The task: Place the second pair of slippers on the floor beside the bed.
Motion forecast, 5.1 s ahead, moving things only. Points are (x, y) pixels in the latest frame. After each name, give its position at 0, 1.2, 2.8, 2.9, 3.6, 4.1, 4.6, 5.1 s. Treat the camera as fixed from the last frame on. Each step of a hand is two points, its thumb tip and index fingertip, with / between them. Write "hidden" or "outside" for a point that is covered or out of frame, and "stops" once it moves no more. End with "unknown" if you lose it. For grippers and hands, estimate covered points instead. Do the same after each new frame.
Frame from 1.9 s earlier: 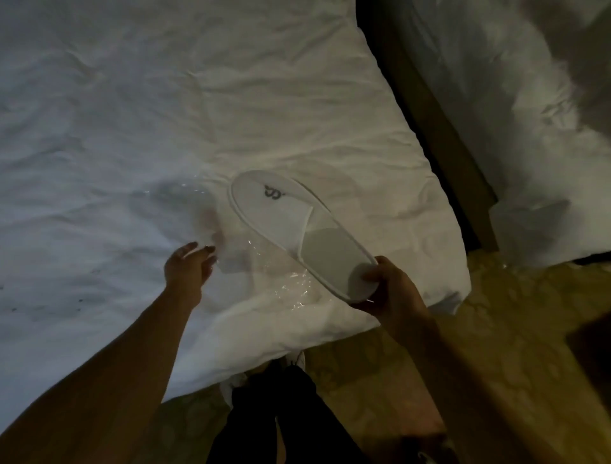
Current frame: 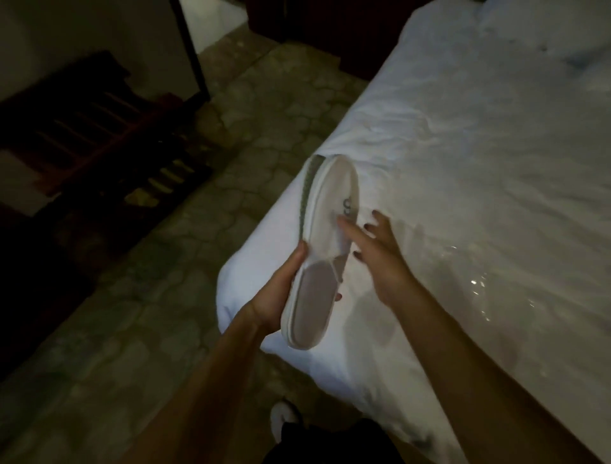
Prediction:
white slipper with logo: (325, 252) (124, 161) (144, 102) (154, 105) (170, 118) (167, 117) (165, 142) (184, 189)
white slipper with logo: (305, 225) (112, 123) (177, 83) (189, 86) (199, 121) (193, 133) (193, 163) (209, 203)
left hand: (309, 245)/(335, 272) (98, 134)/(134, 162) unknown
right hand: (338, 217)/(368, 208) (133, 88)/(156, 97) (202, 107)/(200, 93) (212, 110)/(213, 100) (201, 147)/(213, 141) (175, 164)/(188, 162) (188, 188)/(200, 187) (194, 230)/(205, 232)

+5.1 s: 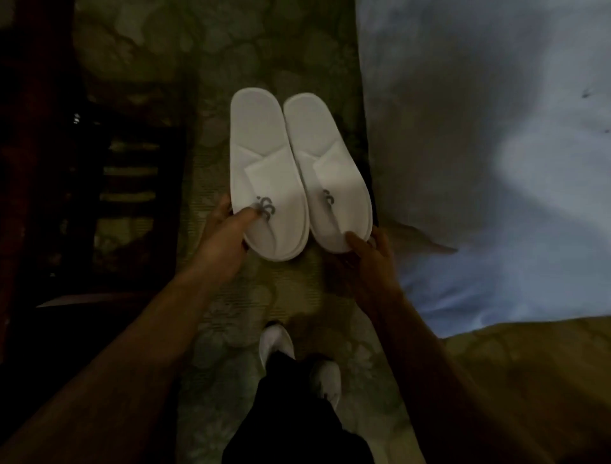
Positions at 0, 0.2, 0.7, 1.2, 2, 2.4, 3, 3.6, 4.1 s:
white slipper with logo: (267, 174) (272, 195) (283, 223) (298, 221) (314, 241) (318, 241) stops
white slipper with logo: (327, 172) (322, 193) (316, 222) (331, 224) (342, 242) (347, 239) (346, 242) stops
left hand: (262, 209)/(256, 186) (266, 226)/(257, 204) (279, 247)/(271, 229) (293, 241)/(286, 223) (309, 260)/(300, 243) (314, 256)/(305, 239) (308, 260)/(301, 243) stops
right hand: (345, 235)/(353, 225) (333, 247)/(339, 236) (322, 260)/(334, 244) (333, 258)/(340, 250) (351, 273)/(360, 261) stops

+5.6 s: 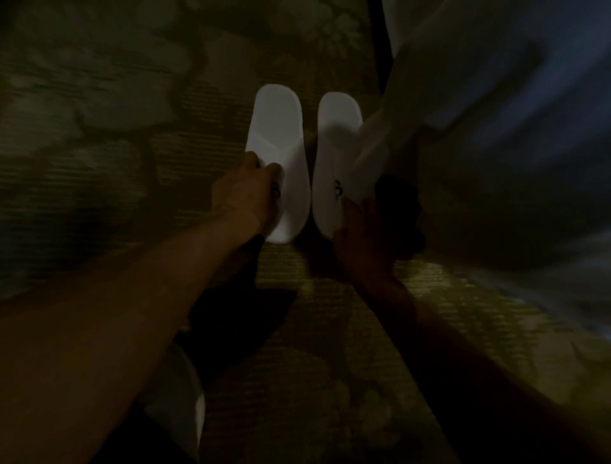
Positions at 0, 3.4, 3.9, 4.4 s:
white slipper with logo: (280, 163) hidden hidden (286, 141)
white slipper with logo: (339, 166) hidden hidden (343, 144)

